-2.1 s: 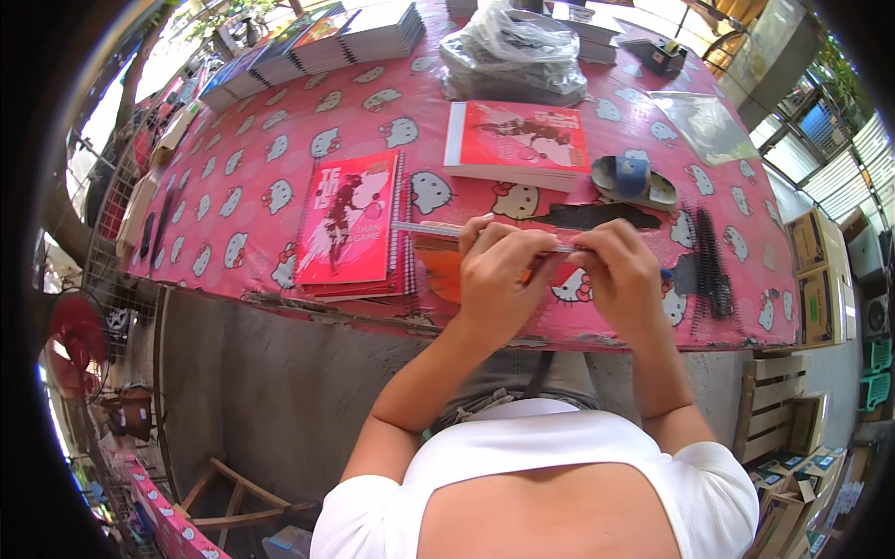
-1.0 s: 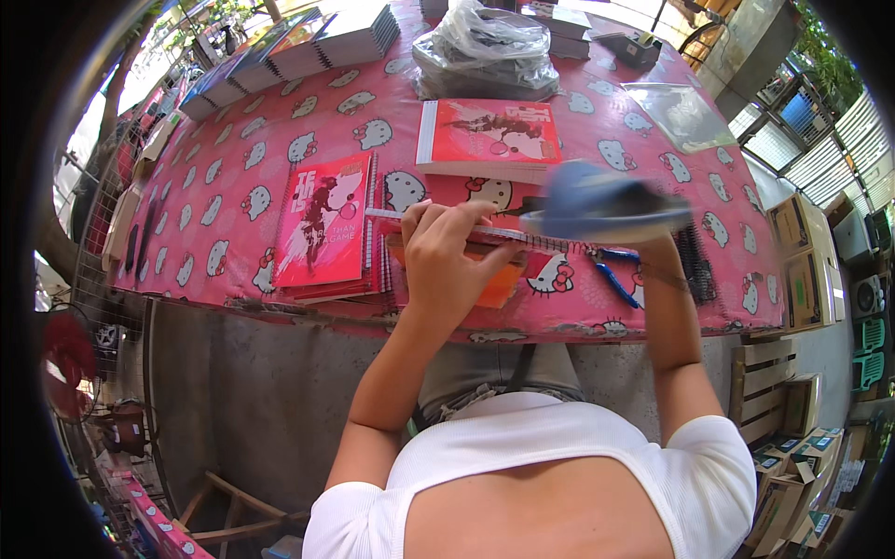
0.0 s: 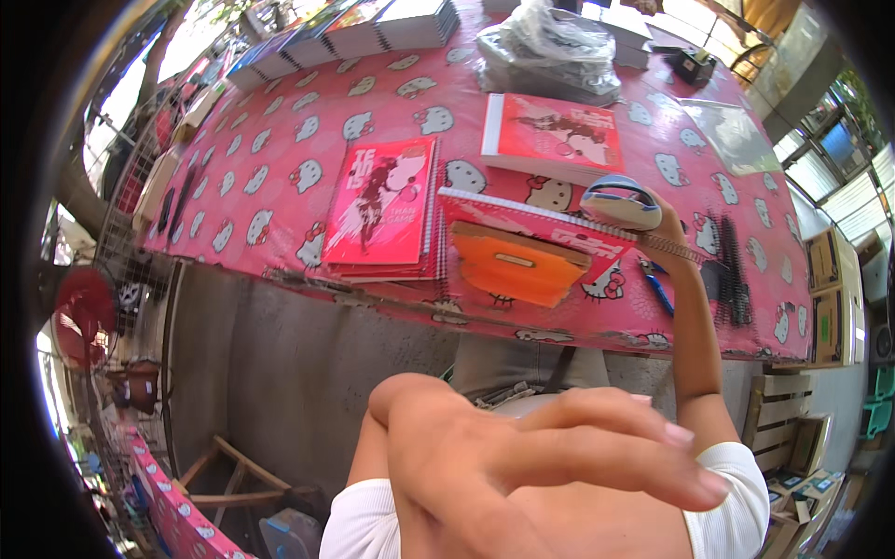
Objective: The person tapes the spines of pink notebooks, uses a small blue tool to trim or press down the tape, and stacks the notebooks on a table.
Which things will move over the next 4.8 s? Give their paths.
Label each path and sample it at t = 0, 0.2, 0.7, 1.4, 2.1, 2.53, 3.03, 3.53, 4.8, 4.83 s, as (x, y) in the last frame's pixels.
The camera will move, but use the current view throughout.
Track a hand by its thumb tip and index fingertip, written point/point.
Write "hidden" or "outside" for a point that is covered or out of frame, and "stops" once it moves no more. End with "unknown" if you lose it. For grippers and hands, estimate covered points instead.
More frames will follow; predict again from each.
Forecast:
blue slide sandal: (621, 203) (612, 210) (617, 206) (681, 173) (593, 150) (550, 135) (667, 183) stops
blue-handled cutting pliers: (654, 281) (654, 281) (654, 281) (654, 281) (654, 281) (654, 281) (654, 281) (630, 310) (650, 292) (650, 292)
pink tennis-cover notebook: (537, 228) (537, 228) (537, 228) (553, 233) (542, 232) (544, 231) (545, 229) (496, 229) (342, 207) (355, 210)
black spiral binding coil: (622, 233) (622, 233) (622, 233) (622, 233) (622, 233) (622, 233) (543, 214) (560, 240) (378, 202) (392, 200)
left hand: outside outside outside (542, 234)/(510, 211) (490, 217)/(454, 180) (457, 215)/(441, 186) (468, 198)/(458, 188) (546, 295)/(545, 288) (380, 66)/(375, 50) (389, 88)/(380, 66)
right hand: (622, 234)/(624, 197) (600, 232)/(611, 200) (607, 228)/(611, 202) (618, 206)/(605, 173) (557, 203)/(532, 158) (577, 166)/(577, 133) (672, 217)/(703, 197) (620, 320)/(628, 286) (625, 134)/(628, 135) (618, 134)/(621, 138)

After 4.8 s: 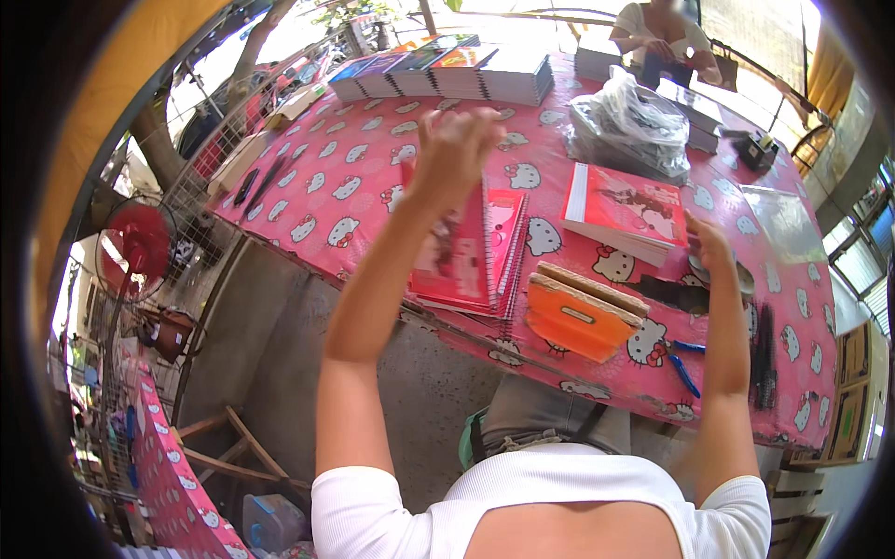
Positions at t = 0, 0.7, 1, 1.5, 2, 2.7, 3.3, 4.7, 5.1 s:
pink tennis-cover notebook: (450, 240) (471, 231) stops
pink tennis-cover notebook: (632, 205) (674, 257) (667, 280) (643, 278) (609, 291) (619, 305) (582, 277) (572, 293) (564, 282)
black spiral binding coil: (487, 240) (518, 235) stops
black spiral binding coil: hidden hidden hidden hidden hidden hidden (760, 313) (697, 347) (678, 332)
left hand: (501, 143)/(494, 121) (585, 249)/(553, 207) (581, 264)/(579, 228) (568, 262)/(558, 221) (564, 286)/(517, 244) (556, 252)/(560, 233) (651, 323)/(666, 281) (649, 356)/(653, 337) (646, 341)/(653, 323)
right hand: (682, 216)/(684, 219) (707, 302)/(732, 279) (673, 332)/(702, 308) (663, 322)/(683, 302) (635, 341)/(653, 314) (758, 329)/(774, 327) (756, 319)/(759, 302) (681, 369)/(679, 357) (672, 349)/(679, 331)

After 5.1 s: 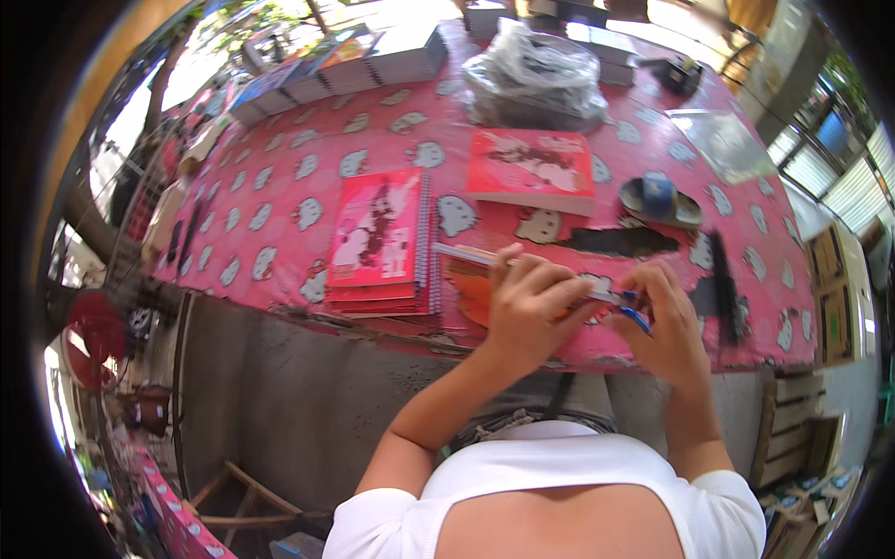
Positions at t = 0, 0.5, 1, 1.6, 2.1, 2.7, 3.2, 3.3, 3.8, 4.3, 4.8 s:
blue slide sandal: (660, 203) (660, 203) (660, 203) (660, 203) (660, 201) (675, 263) (574, 226) (626, 205) (558, 215) (500, 202) (666, 201)
pink tennis-cover notebook: (482, 260) (502, 256) (511, 253) (503, 254) (576, 286) (553, 277) (538, 265) (541, 272) (539, 270) (545, 260) (458, 248)
black spiral binding coil: (613, 299) (599, 306) (580, 309) (583, 301) (607, 294) (607, 294) (607, 294) (607, 294) (607, 294) (607, 294) (482, 226)
left hand: (588, 304)/(590, 284) (595, 300)/(595, 281) (593, 294)/(582, 285) (591, 294)/(579, 295) (580, 295)/(568, 265) (573, 288)/(557, 263) (523, 265)/(485, 235) (519, 268)/(481, 238) (481, 248)/(440, 206) (456, 244)/(445, 217) (422, 268)/(389, 272)
right hand: (619, 308)/(624, 287) (620, 303)/(624, 288) (610, 297)/(620, 284) (604, 292)/(617, 285) (670, 230)/(684, 194) (629, 260)/(625, 242) (586, 246)/(580, 213) (576, 241)/(573, 208) (552, 230)/(536, 192) (545, 226)/(529, 189) (644, 277)/(661, 247)

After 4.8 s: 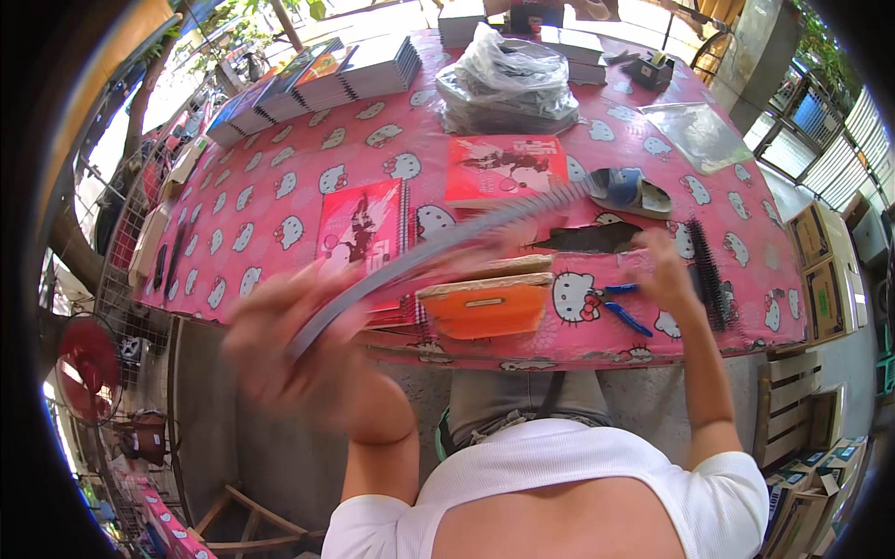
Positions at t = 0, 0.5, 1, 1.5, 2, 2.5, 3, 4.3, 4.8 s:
blue-handled cutting pliers: (618, 305) (574, 330) (542, 338) (625, 295) stops
pink tennis-cover notebook: (434, 259) (462, 263) (458, 267) (353, 248) stops
pink tennis-cover notebook: (506, 166) (506, 166) (506, 166) (506, 166) (552, 158) (528, 265) (533, 270) (562, 268) (559, 274)
black spiral binding coil: (454, 235) (522, 263) (519, 266) (399, 241) stops
black spiral binding coil: hidden hidden hidden hidden hidden hidden (697, 237) (610, 273) (613, 274)
left hand: (399, 281)/(368, 287) (518, 312)/(509, 305) (475, 300)/(472, 304) (303, 275)/(285, 290) (516, 279)/(492, 241) (475, 266)/(435, 223) (509, 270)/(423, 215) (576, 277)/(568, 253) (572, 281)/(568, 265)
right hand: (623, 271)/(638, 239) (573, 349)/(577, 304) (567, 340)/(554, 329) (572, 204)/(585, 189) (593, 176)/(611, 164) (574, 304)/(582, 270) (694, 236)/(710, 229) (610, 288)/(616, 262) (606, 277)/(610, 268)

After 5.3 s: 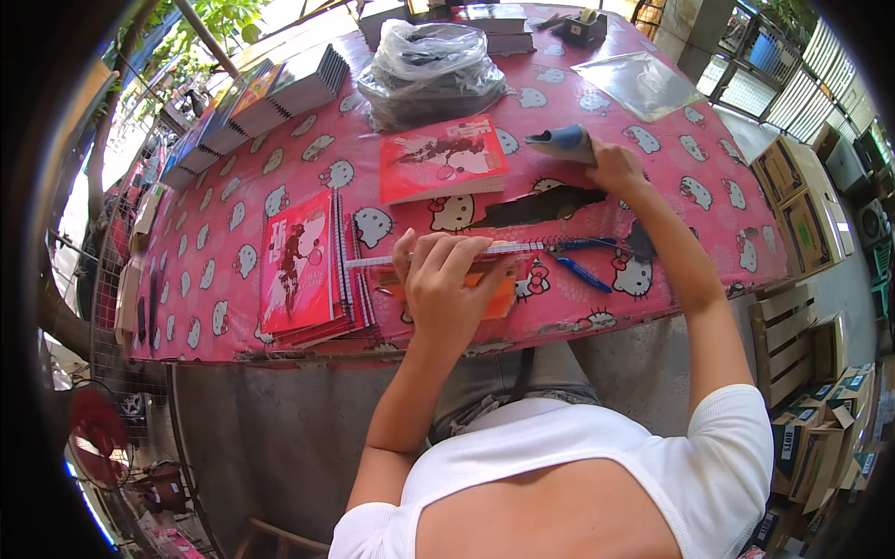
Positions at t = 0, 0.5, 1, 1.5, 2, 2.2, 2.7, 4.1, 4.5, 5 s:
blue slide sandal: (562, 144) (514, 200) (526, 169) (458, 195) (408, 187) (558, 111) (566, 138) stops
pink tennis-cover notebook: (482, 253) (467, 250) (474, 249) (457, 256) (459, 244) (456, 247) (405, 275) (237, 285) (295, 271) (300, 270)
pink tennis-cover notebook: (442, 158) (442, 158) (442, 158) (442, 158) (442, 158) (442, 158) (442, 158) (442, 158) (479, 134) (463, 240)
black spiral binding coil: (566, 245) (566, 245) (566, 245) (566, 245) (566, 245) (458, 234) (477, 254) (238, 268) (333, 254) (332, 251)
left hand: (507, 258)/(486, 236) (500, 255)/(469, 232) (450, 263)/(419, 250) (417, 261)/(378, 241) (383, 263)/(364, 245) (381, 251)/(361, 231) (474, 323)/(459, 316) (154, 185)/(158, 188) (326, 242)/(298, 210) (398, 265)/(367, 238)
right hand: (588, 170)/(592, 144) (545, 211)/(527, 185) (501, 210)/(491, 185) (471, 221)/(438, 184) (470, 185)/(457, 155) (573, 142)/(586, 124) (581, 273)/(590, 242) (513, 161)/(524, 145) (525, 145)/(545, 126) (537, 262)/(531, 240)

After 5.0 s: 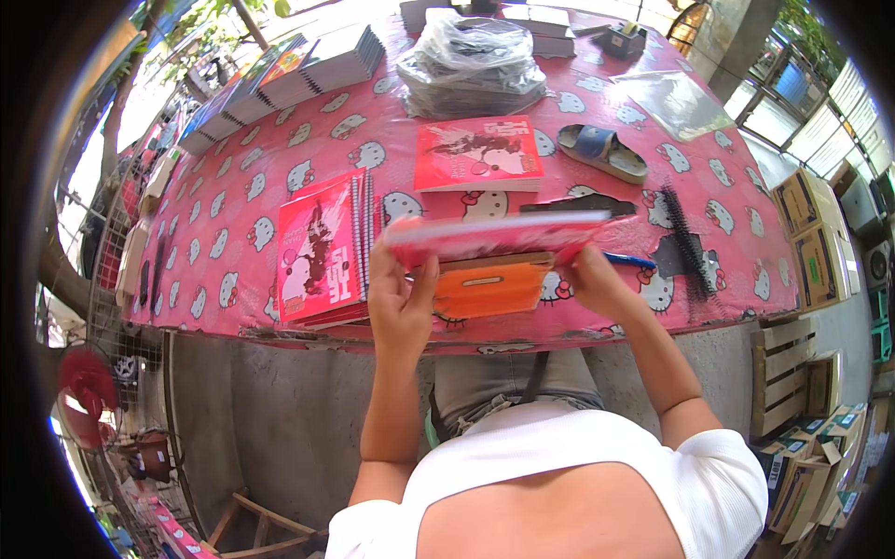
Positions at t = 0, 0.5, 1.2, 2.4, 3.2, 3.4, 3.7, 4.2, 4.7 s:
pink tennis-cover notebook: (498, 238) (488, 242) (449, 240) (436, 246) (427, 247) (428, 246) (434, 247) (436, 249) (510, 246)
black spiral binding coil: hidden (674, 213) (605, 252) (572, 250) (562, 247) (558, 246) (568, 247) (593, 252) (593, 252)
left hand: (431, 256)/(400, 226) (471, 263)/(385, 216) (552, 256)/(551, 242) (552, 252)/(547, 228) (539, 254)/(542, 238) (541, 255)/(541, 238) (542, 256)/(540, 226) (537, 258)/(524, 219) (540, 256)/(517, 229)
right hand: (561, 267)/(558, 244) (655, 240)/(661, 223) (590, 252)/(587, 237) (575, 261)/(582, 245) (563, 257)/(572, 240) (560, 257)/(568, 236) (560, 252)/(568, 236) (597, 182)/(602, 163) (610, 168)/(620, 155)

